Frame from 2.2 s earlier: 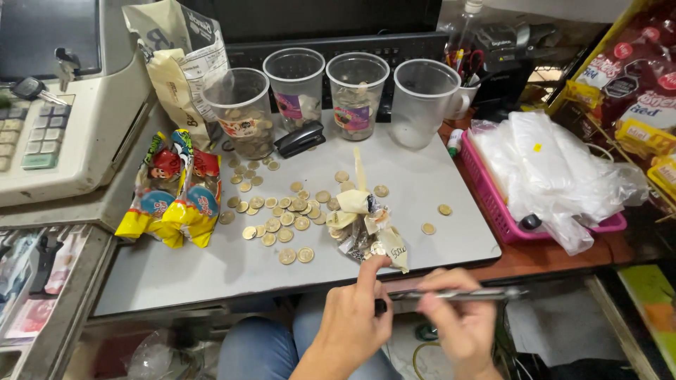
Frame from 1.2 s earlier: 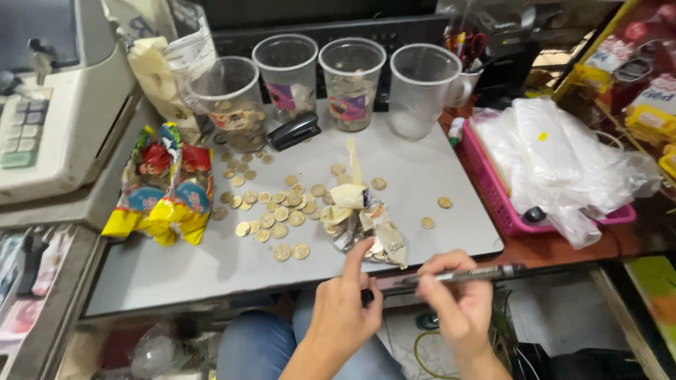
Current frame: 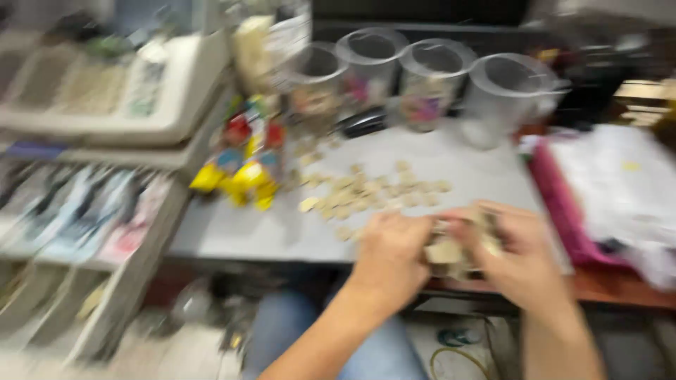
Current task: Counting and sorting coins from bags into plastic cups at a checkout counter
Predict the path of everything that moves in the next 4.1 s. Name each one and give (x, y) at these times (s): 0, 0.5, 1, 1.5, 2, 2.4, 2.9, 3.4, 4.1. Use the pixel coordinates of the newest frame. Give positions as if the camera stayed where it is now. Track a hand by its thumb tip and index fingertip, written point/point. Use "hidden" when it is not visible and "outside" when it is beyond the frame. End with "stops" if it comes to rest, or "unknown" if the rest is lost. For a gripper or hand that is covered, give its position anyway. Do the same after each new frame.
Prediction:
black marker pen: hidden hidden hidden (346, 229) (466, 164) (485, 161) stops
clear coin bag with masking tape: (456, 245) (316, 356) outside (248, 198) (230, 210) stops
black stapler: (362, 122) (362, 122) (362, 122) (362, 122) (362, 122) (362, 122) (366, 119) (421, 142) (439, 147)
pile of loose coins: (364, 193) (364, 193) (364, 193) (364, 193) (364, 193) (357, 208) (372, 211) (375, 213) (385, 193)
left hand: (419, 255)/(438, 238) (302, 372)/(310, 342) outside/(244, 365) (241, 209)/(231, 188) (314, 222)/(299, 188) (339, 165)/(317, 143) (364, 167)/(354, 142) (388, 164)/(381, 143) (374, 201)/(377, 188)

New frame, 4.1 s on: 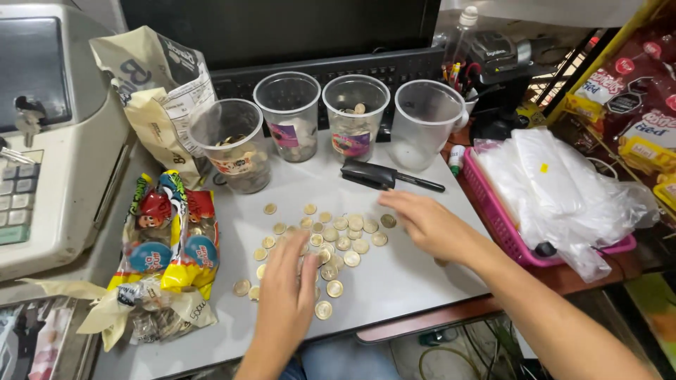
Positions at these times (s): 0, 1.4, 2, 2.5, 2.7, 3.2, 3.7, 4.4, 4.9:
handful of coins: hidden (337, 376) (327, 373) (326, 378) outside outside (310, 374) (313, 379) outside
pile of loose coins: (322, 245) (301, 256) stops
left hand: (312, 260)/(313, 241) (340, 342)/(353, 344) (327, 342)/(344, 353) (327, 342)/(350, 340) (329, 339)/(350, 344) (317, 340)/(348, 338) (308, 342)/(328, 345) (312, 342)/(333, 349) (320, 345)/(342, 353)
right hand: (400, 219)/(375, 205) (446, 283)/(451, 236) (329, 375)/(318, 313) outside/(314, 343) (334, 375)/(327, 308) (314, 379)/(304, 305) outside/(284, 328) outside/(307, 320) (340, 354)/(334, 287)

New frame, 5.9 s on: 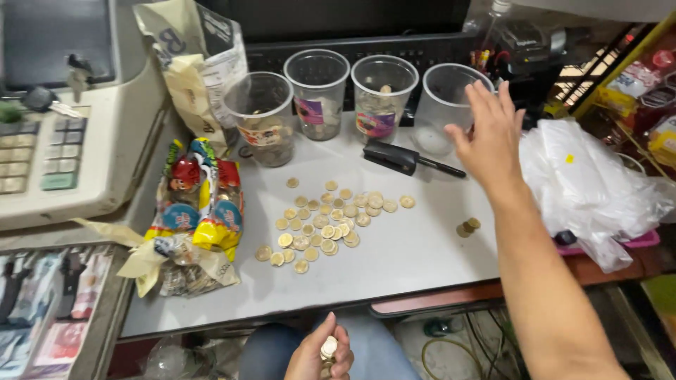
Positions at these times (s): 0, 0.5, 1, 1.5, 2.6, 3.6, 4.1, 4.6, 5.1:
clear unlabeled plastic cup: (449, 108) (356, 342) (329, 347) (335, 353) (334, 338) stops
left hand: (332, 312)/(340, 340) (291, 309)/(296, 362) (303, 330)/(290, 296) (308, 344)/(319, 329) (348, 372)/(316, 308) (350, 365)/(320, 312) stops
right hand: (447, 132)/(464, 95) outside/(399, 378) outside (376, 255)/(383, 205) (351, 258)/(362, 198) (357, 346)/(350, 275) (366, 257)/(379, 210) (351, 270)/(359, 216) (346, 297)/(345, 233)

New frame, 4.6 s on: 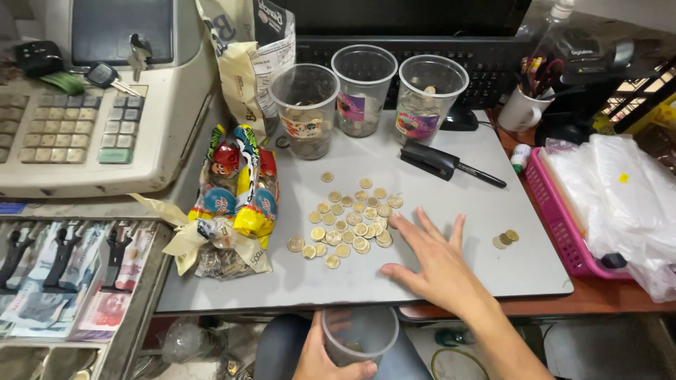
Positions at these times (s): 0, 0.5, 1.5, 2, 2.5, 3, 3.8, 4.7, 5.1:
right hand: (384, 272)/(394, 217) (379, 298)/(381, 233) (390, 280)/(415, 218) (361, 296)/(379, 229) (370, 318)/(372, 258) (372, 323)/(387, 256) (373, 323)/(383, 253) (368, 322)/(370, 246) (381, 311)/(392, 241)

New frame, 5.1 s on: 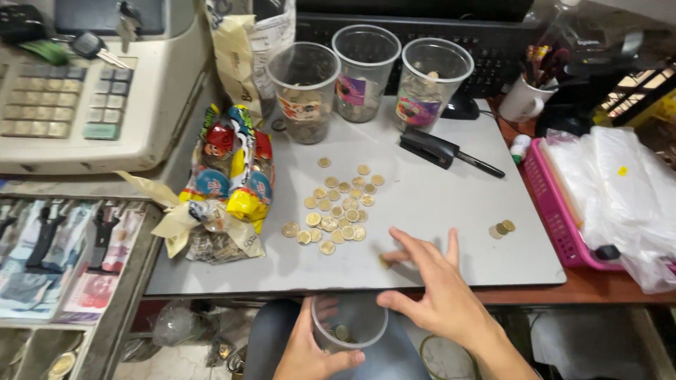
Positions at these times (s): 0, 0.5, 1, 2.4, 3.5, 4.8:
right hand: (375, 298)/(388, 228) (390, 261)/(412, 193) (373, 335)/(377, 257) (380, 318)/(389, 245) (360, 231)/(372, 179) (354, 230)/(352, 177)

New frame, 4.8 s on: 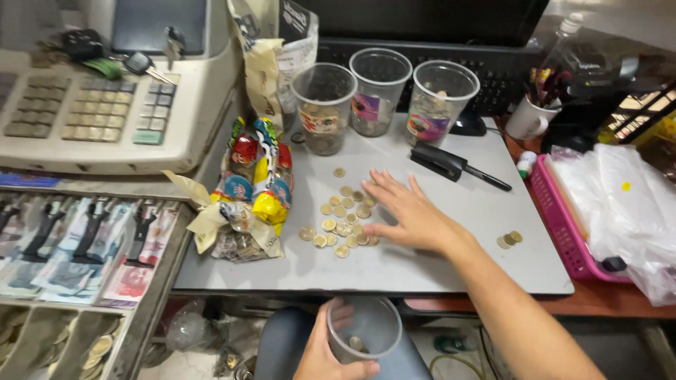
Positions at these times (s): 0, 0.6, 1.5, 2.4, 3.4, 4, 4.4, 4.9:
clear unlabeled plastic cup: (363, 332) (369, 329) (355, 330) (353, 329) (343, 329) stops
handful of coins: (356, 344) (362, 340) (351, 343) (348, 340) (340, 340) stops
left hand: (375, 364)/(339, 300) (381, 365)/(350, 298) (367, 364)/(332, 300) (367, 363)/(330, 300) (360, 361)/(321, 299) (359, 360)/(322, 299) (363, 361)/(327, 300) (357, 357)/(321, 300)
right hand: (366, 236)/(364, 187) (403, 321)/(394, 260) (367, 303)/(369, 247) (363, 316)/(376, 247) (343, 316)/(350, 240) (331, 335)/(338, 251) (353, 357)/(349, 274) (353, 357)/(353, 272)

